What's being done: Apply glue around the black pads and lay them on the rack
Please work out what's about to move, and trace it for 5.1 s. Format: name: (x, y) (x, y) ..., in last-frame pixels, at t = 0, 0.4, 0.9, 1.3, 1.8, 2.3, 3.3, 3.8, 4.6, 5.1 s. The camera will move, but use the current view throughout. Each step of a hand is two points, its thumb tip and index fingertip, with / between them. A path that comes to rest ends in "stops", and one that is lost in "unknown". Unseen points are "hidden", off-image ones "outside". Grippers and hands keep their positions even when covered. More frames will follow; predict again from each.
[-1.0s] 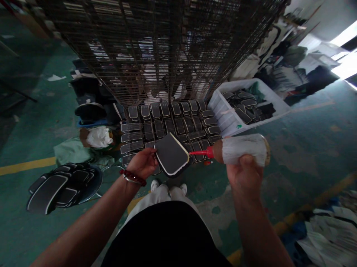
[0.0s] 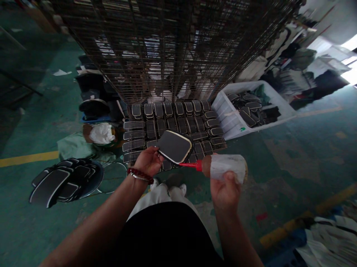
glue bottle with red nozzle: (222, 168) (231, 161) (196, 168) (203, 165) (210, 165) (254, 142) (253, 136) (249, 141) (253, 147) (247, 154)
black pad with white edging: (174, 147) (166, 138) (174, 142) (182, 146) (182, 154) (178, 153) (180, 153) (180, 155) (181, 160) (181, 162)
right hand: (227, 169)/(231, 158) (242, 159)/(229, 153) (205, 163)/(199, 158) (213, 161)/(205, 154) (216, 157)/(206, 152) (268, 137)/(257, 131) (264, 131)/(260, 129) (262, 135)/(257, 134) (264, 143)/(260, 142) (257, 151)/(252, 149)

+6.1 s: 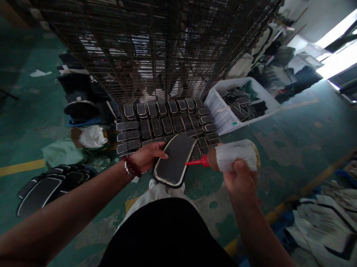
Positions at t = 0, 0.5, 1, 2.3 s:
glue bottle with red nozzle: (231, 156) (226, 163) (211, 158) (223, 133)
black pad with white edging: (175, 159) (171, 157) (171, 147) (183, 154)
left hand: (168, 159)/(176, 147) (167, 155)/(174, 146) (165, 148)/(168, 139) (179, 165)/(181, 151)
right hand: (235, 159)/(240, 145) (230, 168)/(235, 150) (223, 152)/(217, 150) (227, 130)/(229, 126)

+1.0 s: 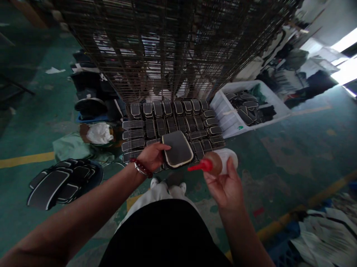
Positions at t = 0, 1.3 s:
glue bottle with red nozzle: (219, 162) (232, 138)
black pad with white edging: (177, 149) (189, 157)
left hand: (171, 149)/(174, 141) (185, 168)/(187, 153)
right hand: (231, 158)/(225, 155) (238, 136)/(239, 131)

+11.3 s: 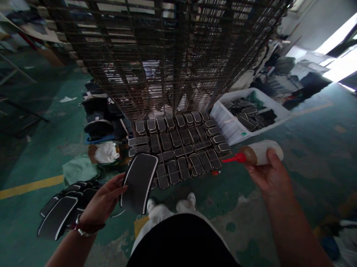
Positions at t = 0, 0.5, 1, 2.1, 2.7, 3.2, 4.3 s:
glue bottle with red nozzle: (260, 154) (250, 153) (236, 149) (228, 147) (231, 149) (223, 143) (230, 143)
black pad with white edging: (139, 182) (164, 192) (173, 200) (168, 191) (166, 180) (167, 188) (170, 175)
left hand: (132, 186)/(132, 173) (155, 188)/(159, 176) (158, 194)/(167, 181) (151, 184)/(158, 173) (152, 176)/(156, 165) (153, 182)/(159, 171) (161, 177)/(160, 167)
right hand: (267, 148)/(265, 146) (261, 147)/(257, 144) (246, 143)/(238, 140) (236, 143)/(230, 141) (237, 144)/(233, 142) (230, 138)/(226, 137) (238, 137)/(234, 136)

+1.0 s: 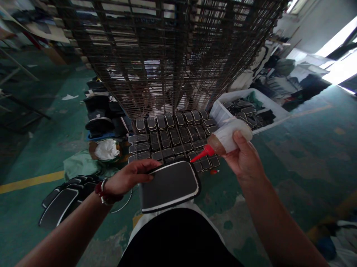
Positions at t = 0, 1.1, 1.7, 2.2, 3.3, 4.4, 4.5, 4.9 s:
glue bottle with red nozzle: (228, 137) (220, 135) (224, 139) (216, 133) (223, 134) (214, 148) (212, 149) (207, 154)
black pad with white edging: (169, 185) (165, 177) (163, 168) (164, 174) (167, 163) (165, 173) stops
left hand: (155, 179)/(164, 168) (149, 170)/(156, 161) (150, 163)/(154, 154) (151, 169)/(157, 159) (158, 164)/(158, 156) (158, 165)/(157, 156) (157, 164)/(157, 156) (155, 163)/(156, 155)
right hand: (236, 131)/(230, 130) (226, 130)/(222, 130) (228, 132)/(226, 132) (222, 127)/(219, 127) (230, 128)/(227, 128) (218, 143)/(217, 142) (217, 144)/(215, 142) (210, 152)/(211, 147)

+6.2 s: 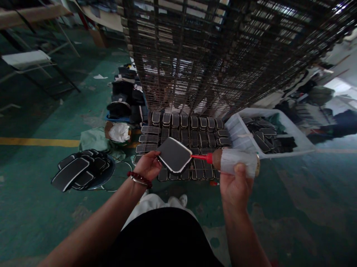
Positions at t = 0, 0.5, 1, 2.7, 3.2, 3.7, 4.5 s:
glue bottle with red nozzle: (234, 162) (221, 166) (223, 163) hidden hidden hidden (237, 136)
black pad with white edging: (175, 155) (174, 153) (174, 153) hidden (172, 153) (167, 158) (171, 165)
right hand: (239, 162)/(244, 152) (225, 168)/(230, 156) (226, 164)/(232, 153) unknown

